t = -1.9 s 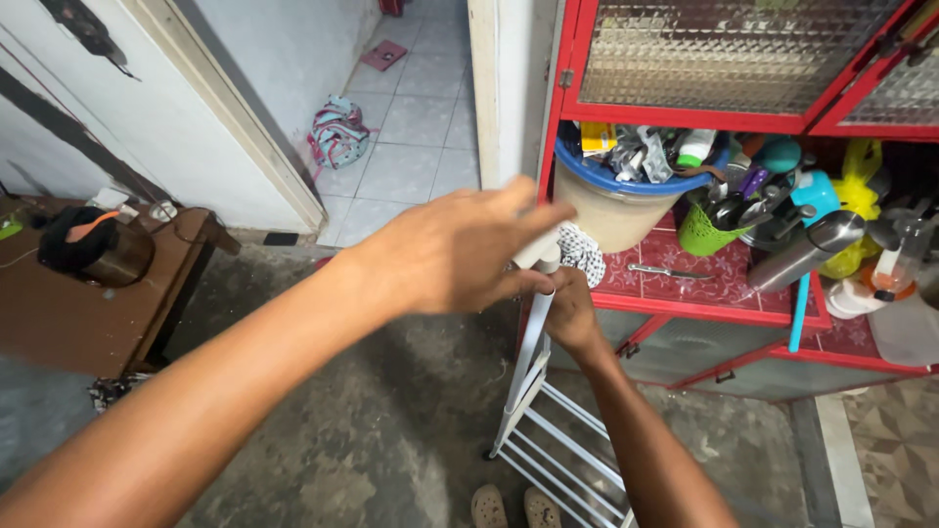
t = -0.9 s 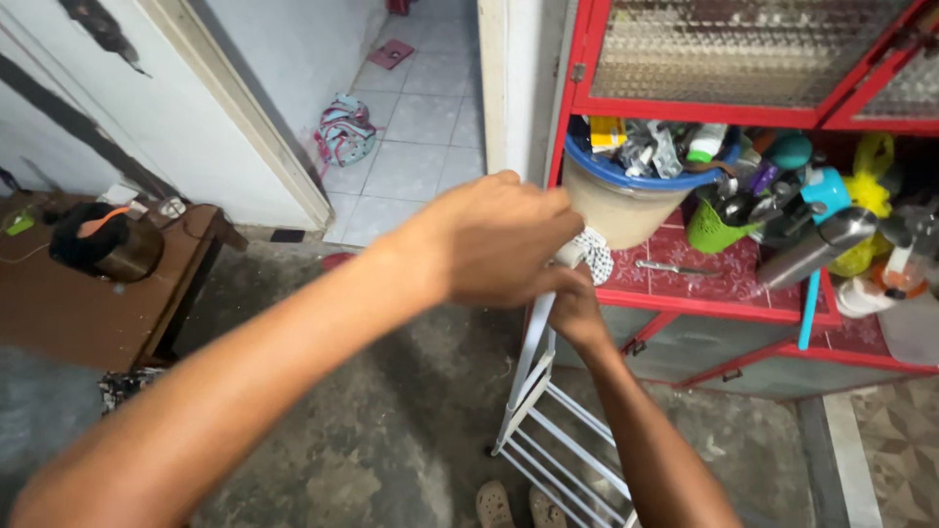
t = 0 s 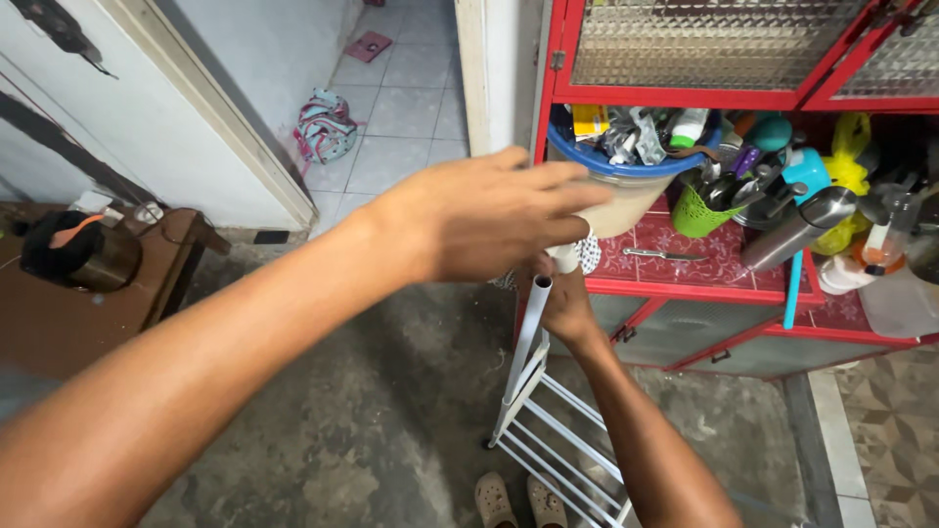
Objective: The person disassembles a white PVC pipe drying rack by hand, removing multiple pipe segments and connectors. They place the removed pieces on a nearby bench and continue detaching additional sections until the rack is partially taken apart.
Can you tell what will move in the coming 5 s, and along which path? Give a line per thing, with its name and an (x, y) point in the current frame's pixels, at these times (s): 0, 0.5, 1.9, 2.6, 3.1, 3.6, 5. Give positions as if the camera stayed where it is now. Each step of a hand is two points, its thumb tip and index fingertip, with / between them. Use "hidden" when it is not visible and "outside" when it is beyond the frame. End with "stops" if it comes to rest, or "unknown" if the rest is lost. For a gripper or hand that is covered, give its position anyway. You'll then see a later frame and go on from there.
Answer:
white plastic T-connector: (565, 252) (561, 280) (546, 248) (531, 266) (539, 271) (586, 273) (630, 262)
white PVC drying rack: (560, 447) (555, 449) (561, 447) (586, 471) (570, 473) (587, 482) (586, 436)
left hand: (527, 258)/(563, 232) (534, 278)/(537, 244) (547, 290)/(580, 191) (565, 341)/(550, 321) (564, 297)/(561, 274) (586, 258)/(578, 243) (577, 298)/(521, 280)
right hand: (527, 267)/(525, 267) (527, 296)/(525, 285) (560, 276)/(529, 287) (517, 291)/(512, 248) (499, 245)/(532, 249) (543, 302)/(583, 283) (616, 272)/(627, 230)

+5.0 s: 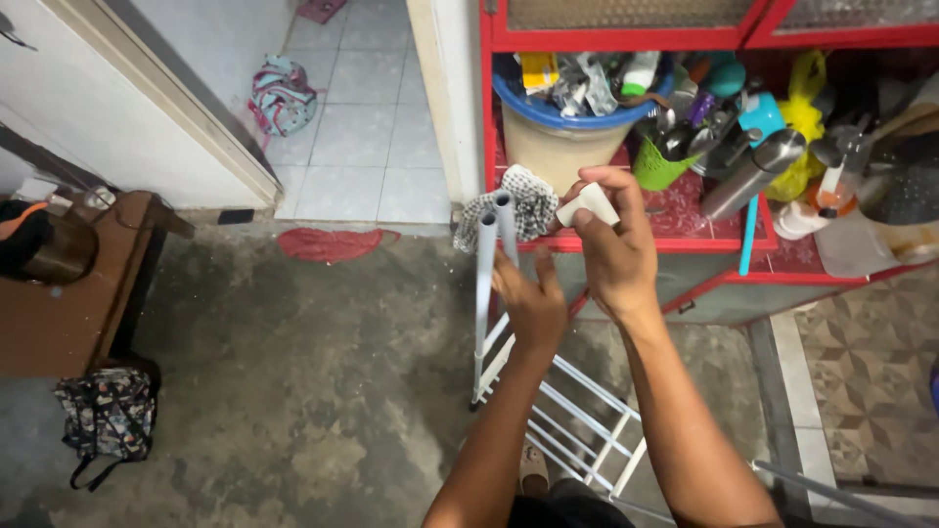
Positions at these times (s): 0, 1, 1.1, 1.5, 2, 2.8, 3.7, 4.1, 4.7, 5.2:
white plastic T-connector: (588, 207) outside outside outside outside outside outside stops
left hand: (546, 253)/(492, 239) outside outside outside outside outside outside outside outside (563, 429)/(553, 403)
right hand: (577, 220)/(587, 177) outside outside outside outside outside outside outside outside (587, 460)/(584, 441)

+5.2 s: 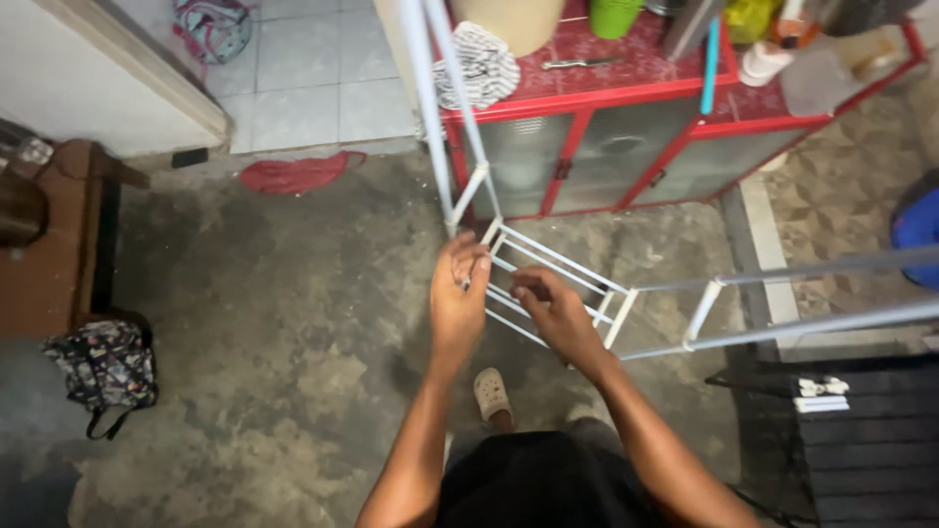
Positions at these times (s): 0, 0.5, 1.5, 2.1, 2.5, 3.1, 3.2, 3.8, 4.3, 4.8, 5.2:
long white PVC pipe: (430, 103) (417, 71) (443, 101) (437, 101) (442, 113) (447, 118) (442, 118) (452, 127) (448, 129) (456, 138) (441, 135)
white PVC drying rack: (558, 293) (518, 255) (532, 253) (522, 243) stops
left hand: (483, 260)/(471, 236) (459, 178)/(451, 148) (458, 179)/(456, 165) (438, 185)/(438, 165) (444, 193)/(449, 179) (447, 202)/(446, 186) (445, 201)/(441, 186) (446, 204)/(442, 188) (445, 207)/(448, 188) (447, 209)/(452, 195) (446, 209)/(440, 195)
right hand: (519, 293)/(515, 276) (455, 211)/(450, 186) (459, 225)/(455, 217) (451, 218)/(442, 208) (448, 221)/(443, 210) (445, 220)/(439, 213) (444, 223)/(437, 213) (449, 230)/(443, 220) (446, 227)/(443, 212) (453, 233)/(445, 224) (448, 229)/(442, 220)

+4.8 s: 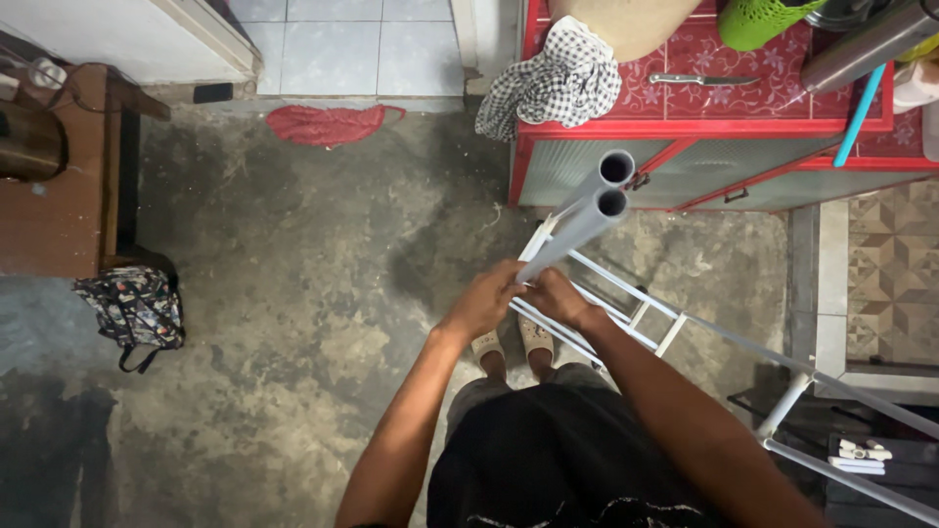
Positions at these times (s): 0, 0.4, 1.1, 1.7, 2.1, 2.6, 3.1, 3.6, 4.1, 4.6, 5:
long white PVC pipe: (566, 241) (544, 231) (546, 235) (540, 240) (523, 244) (539, 232) (556, 250) (583, 232) (624, 199) (579, 199) (554, 203)
long white PVC pipe: (585, 194) (585, 194) (585, 194) (585, 194) (585, 194) (585, 194) (585, 194) (585, 194) (585, 194) (550, 217) (562, 232)
white PVC drying rack: (605, 311) (602, 309) (602, 304) (600, 302) (601, 302) (600, 305) (599, 308) (600, 309) (592, 309) (592, 309) (601, 292)
left hand: (523, 285)/(530, 266) (522, 283)/(514, 261) (519, 280)/(520, 265) (512, 288)/(517, 266) (511, 288)/(509, 268) (513, 291)/(514, 270) (513, 297)/(520, 279) (510, 290)/(514, 275) (564, 342)/(559, 318) (536, 241)/(531, 198) (532, 236)/(543, 224)
right hand: (516, 289)/(506, 275) (512, 288)/(505, 274) (509, 291)/(502, 272) (505, 294)/(500, 278) (503, 293)/(499, 272) (503, 297)/(499, 271) (502, 302)/(496, 288) (507, 296)/(503, 283) (579, 287)/(572, 266) (557, 234)/(549, 232) (535, 235)/(527, 228)

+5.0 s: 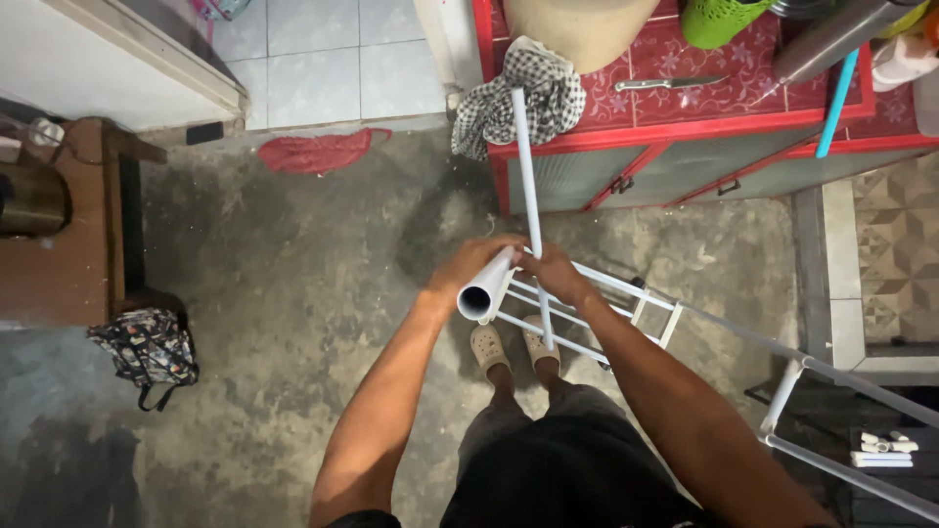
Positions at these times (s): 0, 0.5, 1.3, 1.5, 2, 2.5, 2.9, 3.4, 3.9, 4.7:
long white PVC pipe: (533, 220) (528, 218) (524, 222) (522, 220) (550, 230) (632, 311) (699, 441) outside outside outside
long white PVC pipe: (491, 279) (489, 282) (496, 273) (494, 228) (509, 172) (649, 313) (794, 501) outside outside outside
left hand: (509, 257)/(519, 245) (513, 254)/(522, 242) (513, 261)/(522, 241) (515, 251)/(521, 240) (516, 298)/(509, 272) (569, 407)/(575, 389) outside/(686, 524) outside outside outside
right hand: (516, 254)/(509, 247) (513, 255)/(511, 245) (517, 258)/(513, 249) (513, 257)/(513, 250) (532, 265)/(529, 256) (611, 366)/(603, 351) outside/(707, 500) outside outside outside

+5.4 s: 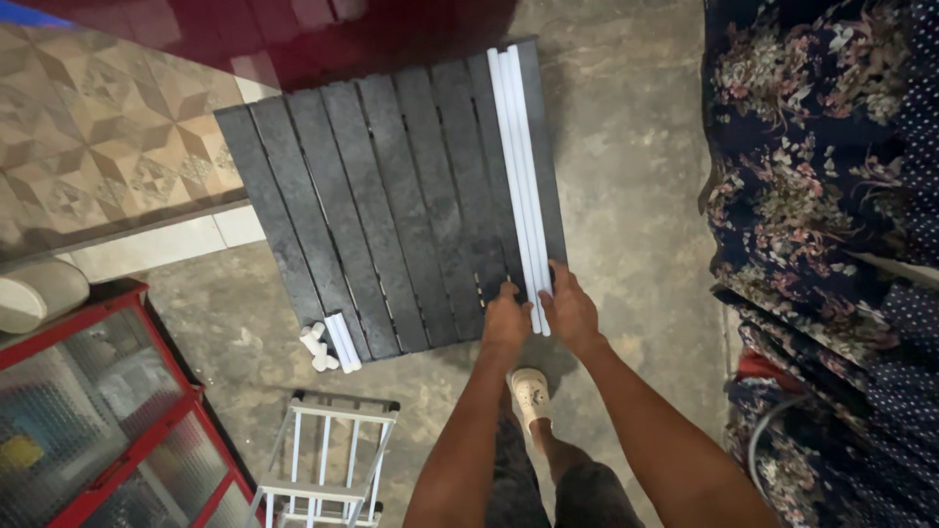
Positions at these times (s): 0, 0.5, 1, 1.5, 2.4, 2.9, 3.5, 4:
long white PVC pipe: (524, 194) (543, 221) stops
long white PVC pipe: (515, 192) (534, 223) stops
white PVC drying rack: (330, 458) (330, 458) (330, 458) (330, 458) outside outside outside outside
left hand: (528, 305)/(514, 290) (518, 320)/(509, 308) (481, 432)/(475, 419) outside outside outside outside outside
right hand: (541, 293)/(554, 260) (541, 297)/(557, 264) (495, 438)/(489, 404) outside outside outside outside outside

